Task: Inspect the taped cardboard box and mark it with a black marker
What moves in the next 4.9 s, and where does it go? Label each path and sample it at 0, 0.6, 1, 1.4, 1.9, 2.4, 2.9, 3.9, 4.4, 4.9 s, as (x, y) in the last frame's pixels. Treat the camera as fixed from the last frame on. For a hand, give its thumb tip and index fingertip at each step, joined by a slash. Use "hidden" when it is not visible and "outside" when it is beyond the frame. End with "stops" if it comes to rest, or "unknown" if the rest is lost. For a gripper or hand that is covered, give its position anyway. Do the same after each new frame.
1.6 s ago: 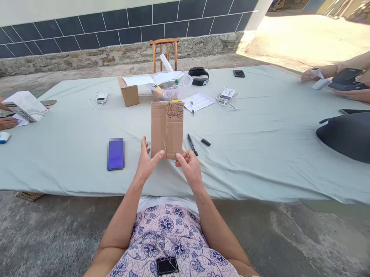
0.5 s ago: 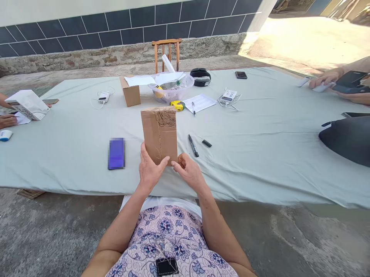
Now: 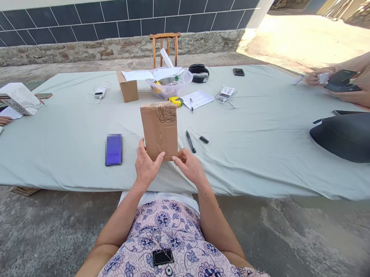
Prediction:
taped cardboard box with scribbles: (160, 132) (160, 129) (167, 135) (164, 135) (162, 146) (162, 144) (158, 147) (157, 158) (160, 160) (160, 152)
left hand: (161, 153)/(143, 139) (162, 154)/(143, 137) (162, 160)/(163, 148) (148, 152)/(150, 144) (155, 135)/(133, 123) (158, 144)/(137, 140) (138, 139)/(129, 136) (122, 141)/(125, 142) unknown
right hand: (173, 157)/(179, 160) (181, 150)/(184, 146) (169, 154)/(194, 134) (169, 158)/(198, 132) (174, 165)/(189, 138) (168, 145)/(185, 139) (183, 145)/(182, 140) (187, 145)/(186, 143) (184, 152)/(181, 138) (192, 146)/(182, 136)

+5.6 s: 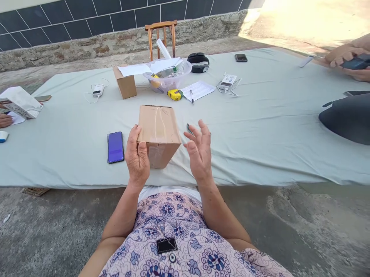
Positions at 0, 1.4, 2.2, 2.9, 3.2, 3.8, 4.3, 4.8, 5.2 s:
taped cardboard box with scribbles: (158, 135) (159, 136) (166, 138) (158, 150) (156, 140) (166, 126) (164, 127) (161, 127) (156, 132)
left hand: (142, 143)/(141, 126) (170, 156)/(131, 126) (168, 166)/(156, 141) (122, 136)/(130, 132) (117, 135)/(125, 132) (136, 136)/(135, 137) (156, 140)/(130, 132) (153, 140)/(130, 132) (133, 137)/(132, 135)
right hand: (188, 141)/(198, 121) (173, 148)/(174, 138) (190, 141)/(198, 130) (184, 144)/(180, 143) (192, 139)/(192, 129) (172, 147)/(203, 121) (173, 147)/(194, 125) (171, 147)/(191, 125) (167, 154)/(185, 127)

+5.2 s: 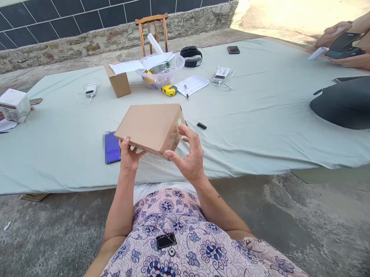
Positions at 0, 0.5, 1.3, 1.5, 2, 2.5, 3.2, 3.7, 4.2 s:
taped cardboard box with scribbles: (151, 129) (159, 141) (166, 127) (161, 120) (167, 116) (158, 130) (152, 138) (158, 144) (173, 150)
left hand: (129, 136)/(128, 134) (133, 139)/(134, 132) (134, 133)/(149, 133) (131, 136)/(145, 136) (142, 136)/(151, 140) (143, 136)/(146, 134) (132, 139)/(128, 132) (157, 149)/(131, 126) (164, 162)/(147, 130)
right hand: (163, 151)/(180, 123) (188, 136)/(188, 125) (186, 137)/(193, 113) (170, 149)/(183, 117) (173, 142)/(187, 116) (172, 144)/(172, 130) (162, 152)/(156, 143) (172, 145)/(178, 126) (177, 140)/(203, 110)

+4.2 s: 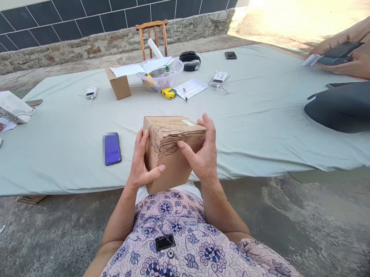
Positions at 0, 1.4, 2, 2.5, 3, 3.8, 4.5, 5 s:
taped cardboard box with scribbles: (172, 152) (160, 138) (146, 141) (153, 146) (172, 154) (170, 153) (168, 152) (161, 150)
black marker: (185, 125) (185, 125) (185, 125) (185, 125) (182, 135) (177, 150) (188, 140) (214, 125)
left hand: (164, 163)/(147, 132) (175, 154)/(153, 137) (169, 150)/(140, 133) (142, 153)/(128, 128) (150, 160)/(144, 133) (152, 160)/(144, 133) (150, 162)/(142, 134) (141, 157)/(134, 133)
right hand: (177, 142)/(202, 113) (170, 137)/(184, 115) (161, 143)/(173, 117) (187, 132)/(186, 127) (198, 130)/(195, 128) (181, 159)/(179, 150) (192, 146)/(190, 141) (220, 132)/(213, 129)

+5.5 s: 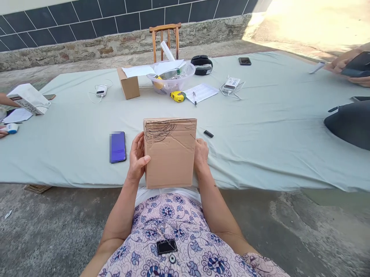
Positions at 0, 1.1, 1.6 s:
taped cardboard box with scribbles: (170, 152) (174, 142) (171, 129)
left hand: (149, 157)/(143, 133) (148, 147)/(142, 128) (121, 148)/(109, 150)
right hand: (188, 145)/(186, 141) (185, 151)/(187, 124) (171, 152)/(194, 120)

